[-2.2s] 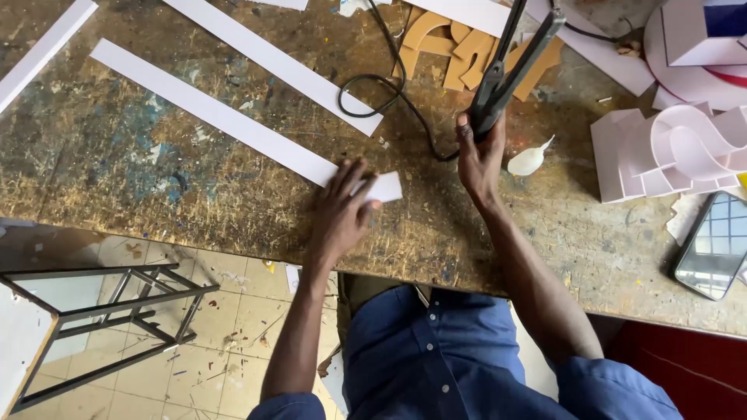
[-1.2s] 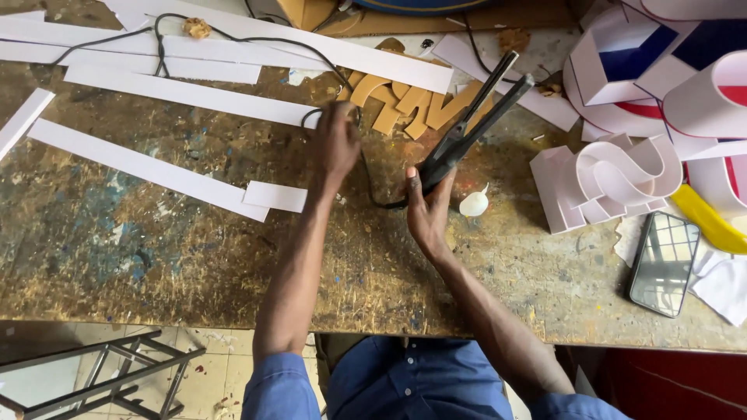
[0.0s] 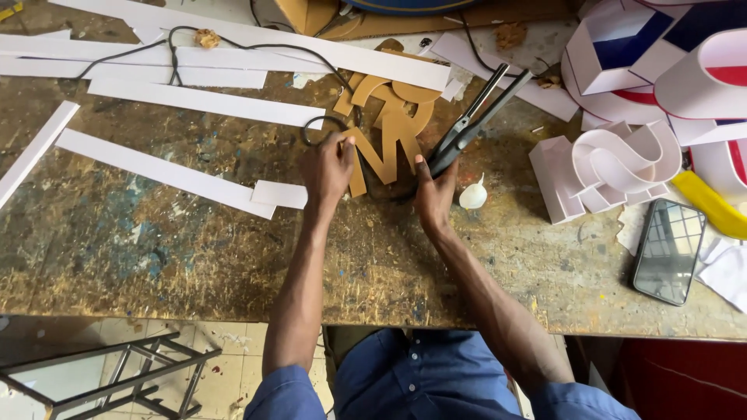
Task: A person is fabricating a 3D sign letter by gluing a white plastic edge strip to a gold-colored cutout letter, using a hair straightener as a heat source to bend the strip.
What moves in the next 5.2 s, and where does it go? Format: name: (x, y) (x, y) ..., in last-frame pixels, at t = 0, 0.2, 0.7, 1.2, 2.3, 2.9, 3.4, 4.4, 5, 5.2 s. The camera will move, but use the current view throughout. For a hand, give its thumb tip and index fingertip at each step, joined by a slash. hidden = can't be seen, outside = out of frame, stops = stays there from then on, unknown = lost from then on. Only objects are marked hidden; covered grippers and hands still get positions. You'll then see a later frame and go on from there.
black hair straightener: (467, 126) (464, 121) (468, 119) (461, 121) (456, 122) (438, 126) (401, 128) (363, 129) (338, 134) (338, 134)
flat gold letter M: (381, 152) (323, 175) stops
flat gold letter q: (371, 93) (371, 93) (407, 86) (341, 103) (347, 136) (325, 166) (344, 160) (349, 168) (352, 175) (352, 175)
flat cutout letter C: (418, 100) (418, 100) (418, 100) (418, 100) (418, 100) (418, 100) (418, 100) (418, 100) (418, 100) (403, 107)
left hand: (351, 140)/(347, 144) (413, 108)/(424, 100) (402, 92)/(408, 75) (301, 79)/(322, 87) (310, 124)/(320, 124) (305, 168)/(312, 157) (365, 188)/(354, 160) (372, 198)/(367, 171) (369, 202)/(363, 180) (370, 203)/(366, 186)
right hand: (421, 153)/(446, 142) (418, 153)/(440, 144) (425, 148)/(436, 147) (421, 150)/(431, 152) (417, 153)/(434, 141) (406, 159)/(437, 132) (373, 181)/(402, 142) (371, 190)/(365, 155) (404, 167)/(393, 151) (426, 138)/(443, 110)

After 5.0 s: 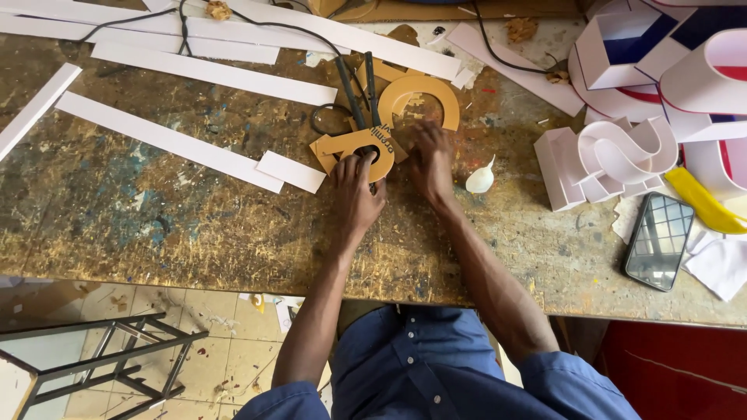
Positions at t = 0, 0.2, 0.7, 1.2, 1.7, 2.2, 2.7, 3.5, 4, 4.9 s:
flat gold letter q: (363, 150) (363, 151) (345, 129) (336, 137) (291, 155) (299, 160) stops
flat cutout letter C: (419, 87) (417, 87) (421, 104) (400, 160) (416, 169) (380, 190) (388, 194) stops
3D letter M with white sides: (570, 175) (570, 175) (570, 175) (570, 175) (570, 175) (570, 175) (570, 175) (548, 143) (524, 144) (571, 156)
3D letter S with white sides: (627, 149) (627, 149) (627, 149) (627, 149) (627, 149) (627, 149) (620, 150) (691, 206) (669, 203) (628, 143)
left hand: (378, 179)/(374, 155) (379, 180)/(377, 162) (359, 153)/(355, 138) (322, 160)/(327, 147) (276, 159)/(251, 151) (354, 155)/(346, 137) (551, 221)/(558, 208) (496, 177)/(505, 178) (480, 186)/(486, 186) (497, 229)/(503, 212)
right hand: (414, 147)/(405, 130) (436, 121)/(455, 94) (441, 122)/(474, 88) (414, 190)/(410, 181) (421, 198)/(415, 216) (398, 223)/(406, 190) (564, 175)/(609, 151) (668, 224)/(686, 221) (641, 223)/(660, 217) (614, 198)/(649, 184)

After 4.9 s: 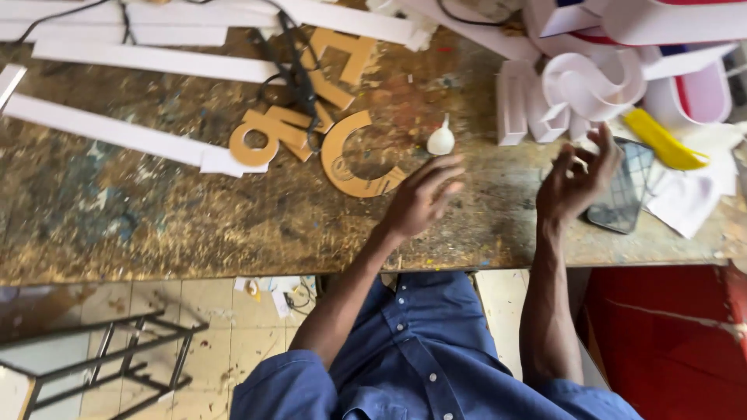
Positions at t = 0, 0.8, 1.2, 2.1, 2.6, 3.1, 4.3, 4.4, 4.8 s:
flat cutout letter C: (347, 168) (329, 188) (313, 206) (324, 197) (333, 166) (345, 177) (315, 190) (310, 194) (312, 201)
left hand: (458, 187)/(463, 169) (332, 176)/(313, 156) (320, 203)/(327, 193) (328, 218)/(327, 178) (329, 195)/(338, 153) (337, 204)/(353, 171) (308, 204)/(314, 177) (301, 210)/(312, 178) (319, 224)/(317, 187)
right hand: (573, 144)/(603, 124) (385, 214)/(380, 206) (321, 173)/(317, 167) (328, 160)/(333, 157) (344, 122)/(347, 126) (367, 141)/(363, 147) (344, 158)/(337, 165) (321, 162)/(318, 161) (313, 166)/(309, 169)

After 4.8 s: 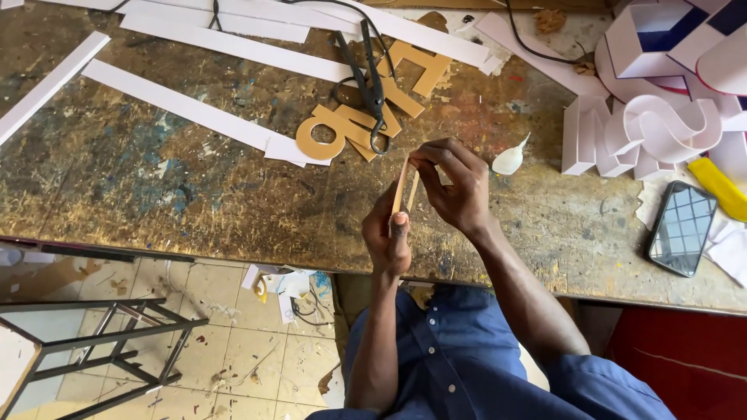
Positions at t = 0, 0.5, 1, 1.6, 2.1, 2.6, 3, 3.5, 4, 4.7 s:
flat cutout letter C: (403, 189) (399, 196) (388, 199) (400, 201) (419, 204) (412, 204) (404, 201) (403, 199) (406, 202) (383, 180)
left hand: (399, 215)/(397, 180) (385, 210)/(394, 182) (369, 220)/(392, 188) (392, 237)/(400, 195) (409, 240)/(416, 199) (398, 235)/(413, 199) (395, 230)/(404, 193) (383, 225)/(406, 195) (389, 224)/(417, 195) (360, 214)/(402, 209)
right hand: (413, 155)/(411, 157) (417, 178)/(420, 182) (414, 192)/(416, 181) (412, 190)/(428, 183) (423, 200)/(439, 211) (421, 198)/(434, 198) (408, 195)/(431, 190) (425, 198)/(413, 209) (419, 182)/(414, 187) (413, 188)/(413, 197)

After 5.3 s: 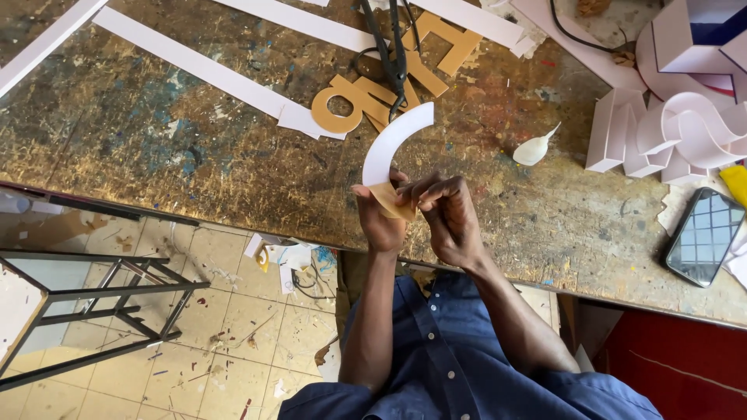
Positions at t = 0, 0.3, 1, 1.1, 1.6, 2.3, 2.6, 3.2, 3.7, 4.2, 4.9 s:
flat cutout letter C: (382, 152) (401, 155) (410, 136) (389, 136) (368, 142) (325, 153) (408, 173) stops
brown backing paper: (393, 202) (411, 194) (394, 176) (390, 190) (392, 217) (548, 197) (514, 177) (435, 207) (385, 226) (216, 82) (184, 104)
long white plastic strip: (467, 16) (467, 16) (467, 16) (467, 16) (467, 16) (467, 16) (467, 16) (467, 16) (467, 16) (467, 16) outside
left hand: (355, 186)/(402, 179) (369, 183)/(409, 172) (360, 182)/(410, 189) (354, 177)/(399, 178) (344, 171)/(382, 177) (307, 180)/(341, 184) (416, 191)/(431, 188) (364, 181)/(381, 152) (336, 171)/(355, 150) (313, 184)/(317, 173) (435, 138)/(435, 106)
right hand: (420, 198)/(421, 199) (401, 203)/(400, 171) (410, 188)/(411, 193) (403, 197)/(405, 200) (408, 214)/(411, 211) (570, 168)/(565, 161) (494, 175)/(516, 149) (398, 212)/(370, 176) (372, 229)/(367, 217) (400, 81)/(414, 40) outside

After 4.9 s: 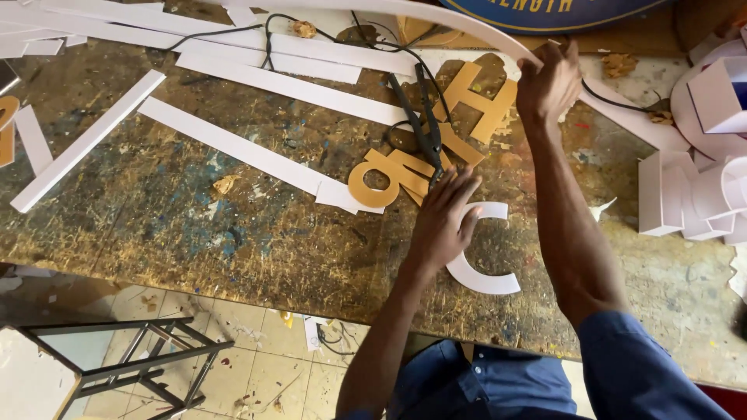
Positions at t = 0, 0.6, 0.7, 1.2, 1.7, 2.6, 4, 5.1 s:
flat cutout letter C: (463, 259) (463, 259) (463, 259) (463, 259) (463, 259) (463, 259) (453, 228) (472, 232)
long white plastic strip: (403, 9) (376, 141) (397, 170) (356, 216) (336, 236) (369, 218) (356, 252) (388, 226)
left hand: (480, 206)/(478, 175) (422, 183)/(423, 159) (411, 191)/(407, 154) (353, 201)/(363, 185) (326, 209)/(359, 188) (464, 264)/(479, 256) (470, 301)/(484, 279) (481, 268)/(504, 266)
right hand: (524, 59)/(531, 59) (475, 208)/(472, 191) (476, 224)/(470, 207) (485, 234)/(475, 225) (482, 283)/(472, 275) (524, 263)/(523, 241) (498, 245)/(499, 238) (524, 259)/(513, 249)

